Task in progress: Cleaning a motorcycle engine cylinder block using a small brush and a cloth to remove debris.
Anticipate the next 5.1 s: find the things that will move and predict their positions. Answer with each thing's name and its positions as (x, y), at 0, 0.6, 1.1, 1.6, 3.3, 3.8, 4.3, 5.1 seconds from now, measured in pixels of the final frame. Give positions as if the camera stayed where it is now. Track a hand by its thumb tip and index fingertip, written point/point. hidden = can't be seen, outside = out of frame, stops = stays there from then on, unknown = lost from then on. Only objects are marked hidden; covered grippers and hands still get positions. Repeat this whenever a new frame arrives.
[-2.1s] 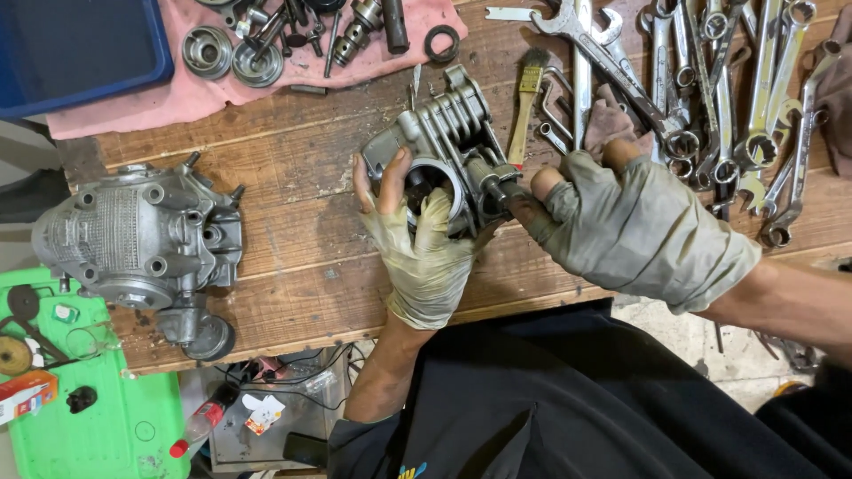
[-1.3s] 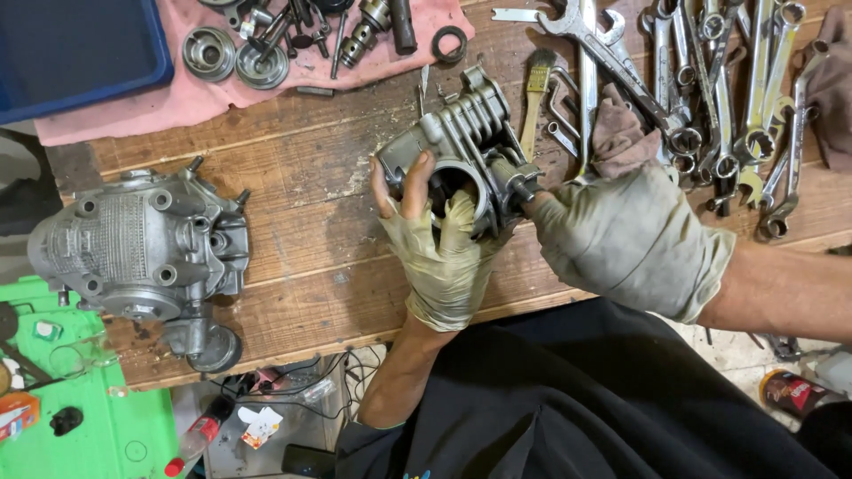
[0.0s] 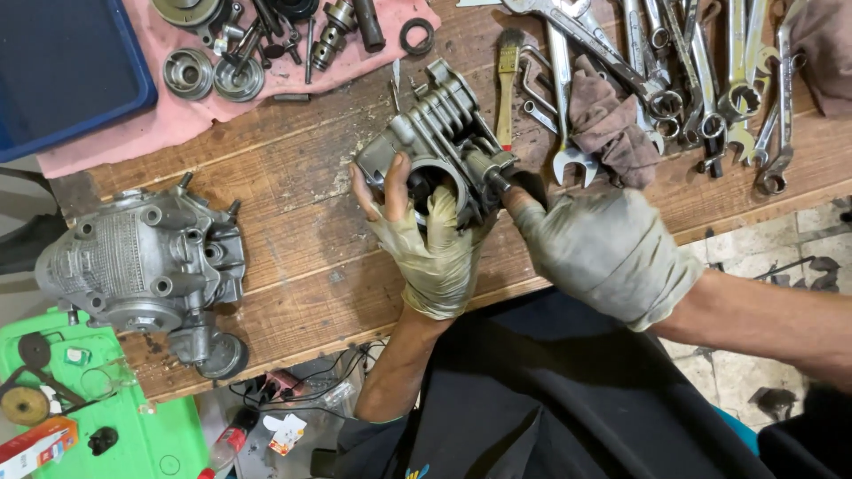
finned metal engine cylinder head: (434, 154) (440, 155) (437, 153) (437, 144) (466, 173) (459, 174) (453, 174) (464, 170)
small dark piece of sandpaper: (528, 184) (537, 185) (528, 172) (507, 170) (516, 203) (513, 209) (582, 182) (518, 198)
left hand: (489, 204)/(448, 185) (466, 191)/(450, 197) (491, 189)/(451, 193) (474, 179)/(438, 162) (445, 207)/(471, 159) (439, 210)/(463, 175) (427, 210)/(457, 175) (449, 210)/(473, 163)
right hand: (534, 212)/(504, 177) (545, 207)/(498, 175) (518, 216)/(507, 190) (515, 190)/(495, 174) (523, 210)/(545, 238) (565, 219)/(542, 195) (620, 210)/(563, 180) (555, 208)/(504, 195)

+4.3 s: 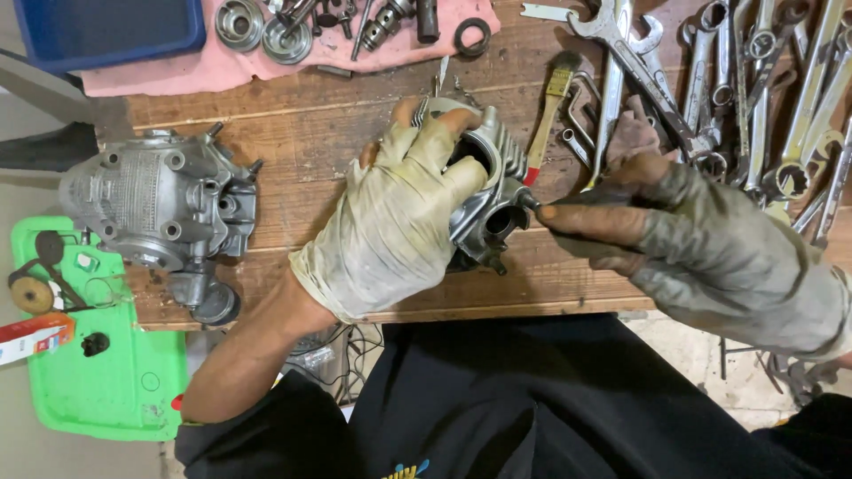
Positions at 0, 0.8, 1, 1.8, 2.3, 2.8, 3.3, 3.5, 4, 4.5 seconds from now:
finned metal engine cylinder head: (462, 180) (474, 178) (483, 195) (494, 200) (480, 202) (470, 205) (468, 205) (471, 207) (439, 229) (427, 210)
small dark piece of sandpaper: (586, 220) (522, 218) (536, 246) (549, 245) (552, 248) (542, 249) (535, 257) (531, 260) hidden hidden
left hand: (429, 208)/(466, 182) (450, 214)/(485, 174) (466, 229)/(498, 214) (488, 227)/(499, 233) (483, 234)/(492, 235) (472, 246)/(483, 237) (456, 248)/(478, 241) (460, 250)/(484, 239) (439, 261)/(434, 239) (422, 250)/(433, 233)
right hand: (617, 256)/(568, 213) (557, 235)/(508, 212) (527, 261)/(511, 252) (573, 251)/(582, 271) (570, 249)/(570, 270) (532, 259)/(555, 304) (545, 263)/(525, 243) (539, 284)/(528, 286) (522, 185)/(469, 131) outside

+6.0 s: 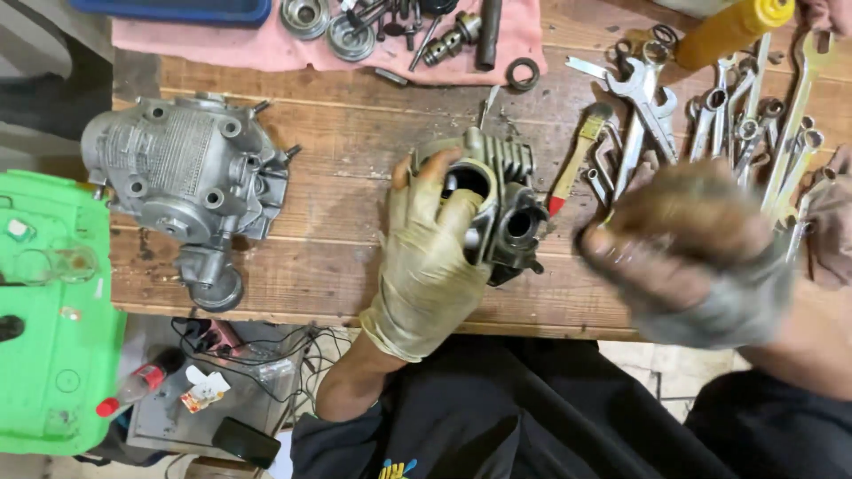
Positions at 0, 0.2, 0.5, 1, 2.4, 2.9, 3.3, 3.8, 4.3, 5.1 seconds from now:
finned metal engine cylinder head: (477, 206) (481, 202) (475, 203) (489, 213) (502, 203) (511, 205) (493, 192) (482, 187) (484, 177) (491, 175)
small dark piece of sandpaper: (588, 239) (546, 221) hidden hidden (625, 259) (625, 255) (626, 251) (708, 88) (721, 69) (696, 100)
dirty brownish-pink rag: (644, 173) (644, 173) (644, 173) (644, 173) (644, 173) (644, 173) (644, 173) (644, 173) (644, 173) (735, 153)
left hand: (491, 230)/(475, 198) (494, 241)/(484, 199) (478, 240)/(480, 206) (473, 252)/(490, 231) (479, 247)/(505, 226) (490, 247)/(513, 229) (501, 226)/(492, 198) (492, 223)/(481, 194) (483, 226)/(485, 165) (499, 213)/(488, 166)
right hand: (580, 227)/(587, 226) (621, 206)/(551, 186) (547, 237)/(513, 224) (568, 246)/(524, 230) (624, 298)/(597, 267) (577, 282)/(557, 271) (635, 289)/(595, 260) (686, 111)/(709, 63) (702, 85)/(699, 77) (688, 237)/(694, 223)

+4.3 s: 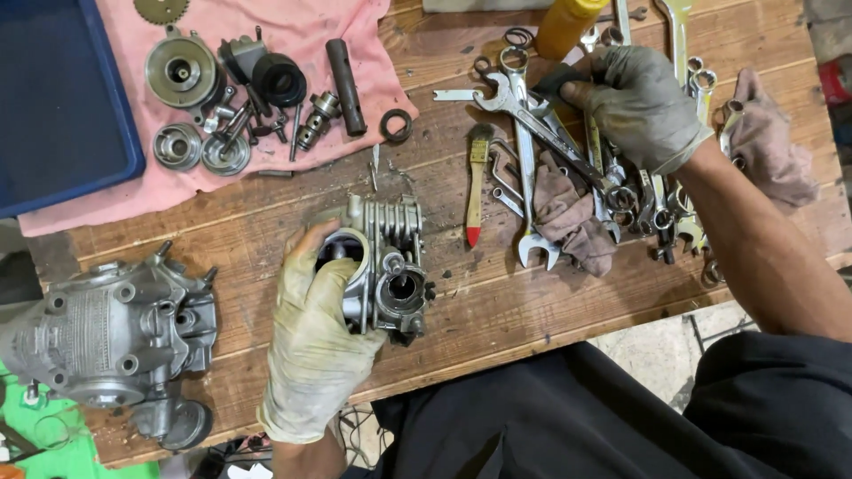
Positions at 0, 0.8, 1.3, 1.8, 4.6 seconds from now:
small dark piece of sandpaper: (556, 85) (546, 122) stops
dirty brownish-pink rag: (570, 216) (581, 218) (393, 256) (396, 255) (384, 294)
left hand: (388, 308)/(362, 259) (394, 295)/(365, 259) (371, 291)/(359, 241) (375, 300)/(363, 245) (378, 289)/(363, 241)
right hand: (564, 89)/(558, 83) (606, 237)/(603, 225) (406, 284)/(402, 289) (443, 235)/(413, 263) (439, 295)/(416, 278)

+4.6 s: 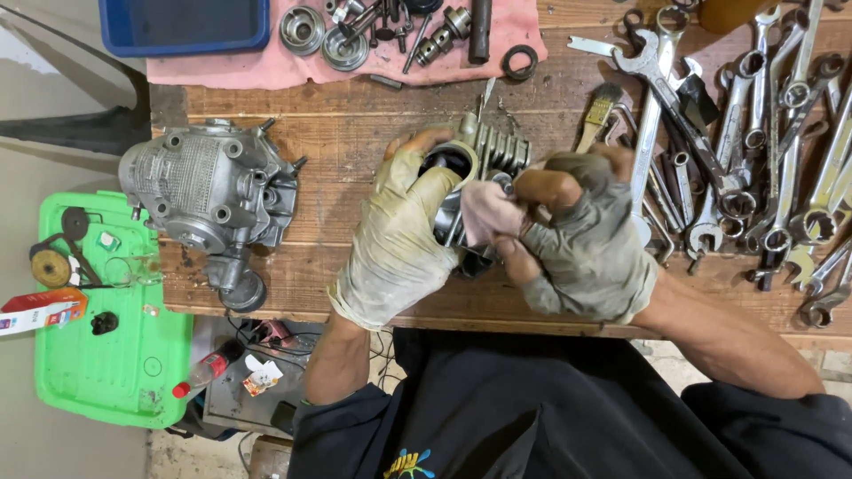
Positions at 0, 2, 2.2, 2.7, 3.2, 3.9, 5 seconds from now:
finned metal engine cylinder head: (469, 190) (467, 192) (469, 194) (462, 197) (466, 206) stops
dirty brownish-pink rag: (495, 213) (545, 234) (554, 231) (527, 220) (527, 241) (551, 258) (546, 222)
left hand: (463, 222)/(468, 167) (457, 240)/(464, 181) (451, 239)/(462, 200) (447, 242)/(461, 205) (465, 255)/(459, 226) (475, 240)/(458, 231) (444, 244)/(455, 235)
right hand: (540, 236)/(528, 209) (537, 230)/(546, 263) (572, 244)/(568, 227) (543, 289)/(503, 218) (524, 272)/(518, 245) (629, 228)/(595, 218) (505, 277)/(520, 268)

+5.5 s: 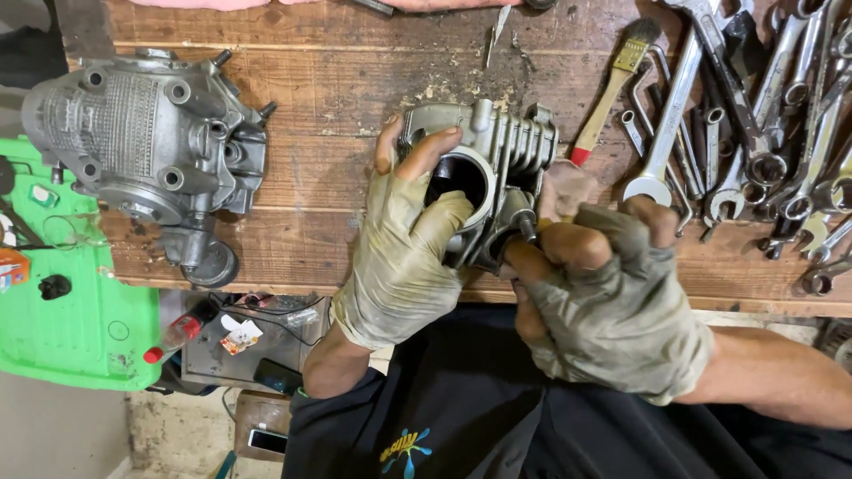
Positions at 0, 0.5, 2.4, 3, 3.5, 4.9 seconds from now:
dirty brownish-pink rag: (562, 200) (558, 200) (539, 218) hidden hidden (605, 198)
left hand: (454, 219)/(469, 213) (453, 219)/(465, 214) (436, 231)/(446, 145) (435, 248)/(454, 226) (457, 229)/(456, 225) (504, 220)/(474, 219)
right hand: (595, 219)/(581, 260) (519, 297)/(509, 246) (506, 178)/(435, 212) (551, 198)/(435, 98) (473, 253)/(449, 121) (665, 210)/(676, 200)

